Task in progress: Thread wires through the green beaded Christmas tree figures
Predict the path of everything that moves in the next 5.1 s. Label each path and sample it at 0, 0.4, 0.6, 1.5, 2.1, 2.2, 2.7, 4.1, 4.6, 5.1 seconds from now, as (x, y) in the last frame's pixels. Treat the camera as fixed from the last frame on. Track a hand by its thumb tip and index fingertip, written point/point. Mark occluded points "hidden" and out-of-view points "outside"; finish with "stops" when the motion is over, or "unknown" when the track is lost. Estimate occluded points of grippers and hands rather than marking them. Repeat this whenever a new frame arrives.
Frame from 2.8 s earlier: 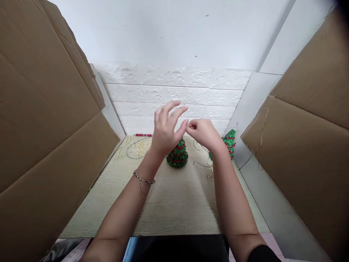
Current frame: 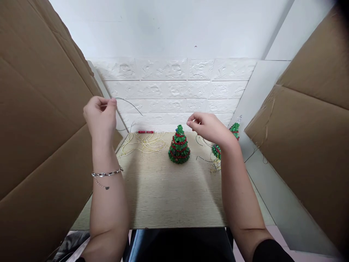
thin green wire: (118, 98) (159, 103) (162, 107) (163, 113) (163, 148) (160, 148) (175, 117) (180, 119) (177, 122) (191, 118)
thin white wire: hidden hidden (202, 167) (182, 138) (194, 156) (173, 168) hidden (206, 149) (201, 152) (197, 133)
left hand: (112, 97)/(111, 101) (155, 105)/(150, 109) (158, 106)/(153, 110) (159, 115)/(158, 117) (183, 129)/(177, 134) (182, 130)/(177, 134) (166, 121)/(165, 124) (170, 124)/(169, 128) (169, 125)/(170, 127) (173, 130)/(171, 130)
right hand: (189, 122)/(189, 126) (180, 120)/(180, 103) (179, 118)/(176, 122) (186, 105)/(182, 122) (177, 111)/(174, 120) (178, 109)/(176, 120) (188, 119)/(186, 118) (190, 119)/(187, 123) (185, 121)/(180, 127) (188, 112)/(191, 122)

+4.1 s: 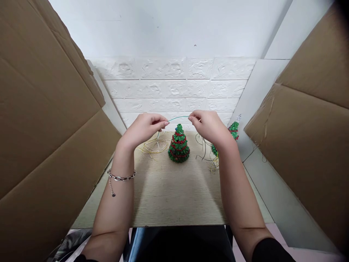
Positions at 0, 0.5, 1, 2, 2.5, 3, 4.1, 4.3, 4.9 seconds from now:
green beaded Christmas tree without star: (179, 146) (179, 146) (179, 146) (180, 151) (181, 153) (177, 147) (172, 144) stops
thin green wire: (180, 117) (176, 120) (190, 116) (201, 149) (202, 151) (201, 145) (189, 111) (187, 112) (194, 143)
thin white wire: (205, 148) (200, 151) (197, 132) (179, 129) (178, 130) (184, 122) (183, 114) (182, 115) (178, 118)
left hand: (170, 123)/(169, 127) (169, 124)/(169, 127) (173, 129)/(171, 129) (181, 141)/(180, 139) (186, 137)/(180, 140) (176, 132)/(178, 134) (171, 127)/(173, 123) (170, 127)/(173, 122) (179, 119)/(180, 114)
right hand: (190, 118)/(187, 122) (185, 120)/(180, 126) (187, 111)/(191, 121) (181, 130)/(184, 134) (179, 130)/(186, 133) (186, 121)/(190, 125) (194, 111)/(191, 115) (193, 112)/(190, 117) (183, 117)/(179, 122)

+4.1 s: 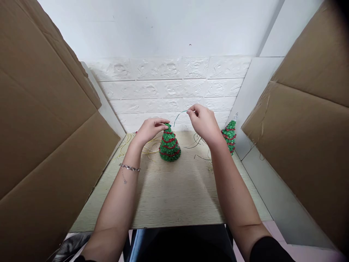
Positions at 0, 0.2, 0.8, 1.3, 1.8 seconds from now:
thin green wire: (185, 111) (184, 112) (191, 143) (183, 102) (192, 143)
thin white wire: (179, 114) (178, 115) (174, 119) (170, 107) (175, 112)
left hand: (168, 127)/(170, 123) (167, 128)/(170, 123) (175, 120)/(176, 114) (159, 110)/(162, 115) (169, 115)/(171, 116)
right hand: (190, 111)/(187, 115) (190, 112)/(186, 117) (179, 117)/(175, 122) (191, 104)/(186, 105) (172, 113)/(170, 121)

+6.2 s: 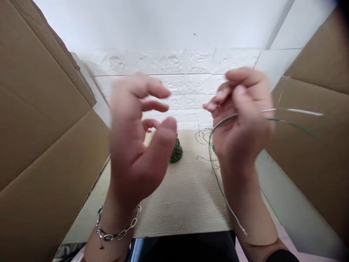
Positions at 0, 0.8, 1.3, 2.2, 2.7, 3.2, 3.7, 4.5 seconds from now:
thin green wire: (219, 124) (199, 158) (184, 160) (176, 132) (175, 132) hidden hidden (180, 132)
thin white wire: (218, 125) (200, 155) (181, 130) (165, 130) hidden hidden hidden hidden
right hand: (244, 86)/(228, 73) (186, 104)/(179, 116) (175, 132)/(176, 133) (185, 129)/(182, 132) (180, 129)/(179, 132) (177, 129)/(174, 128) (178, 130)/(172, 124) (189, 136)/(177, 121)

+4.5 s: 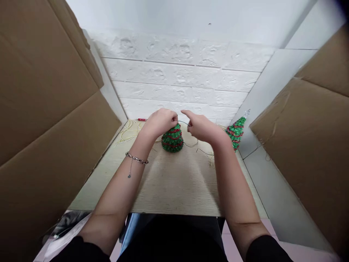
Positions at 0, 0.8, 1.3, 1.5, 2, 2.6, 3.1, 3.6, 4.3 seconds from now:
thin green wire: (183, 122) (186, 116) (191, 117) (196, 117) (197, 116) (197, 112) (193, 113) (188, 117) hidden
left hand: (173, 122)/(175, 126) (185, 120)/(183, 126) (180, 119)/(177, 125) (183, 121)/(179, 127) (191, 119)/(191, 124) (183, 122)/(180, 128) (187, 119)/(184, 125) (182, 120)/(182, 125) (190, 117)/(194, 116)
right hand: (191, 127)/(181, 111) (195, 116)/(186, 121) (207, 123)/(200, 120) (218, 117)/(211, 122) (208, 113)/(199, 117) (211, 112)/(202, 113) (204, 114)/(196, 117) (195, 118)/(189, 118) (195, 113)/(197, 122)

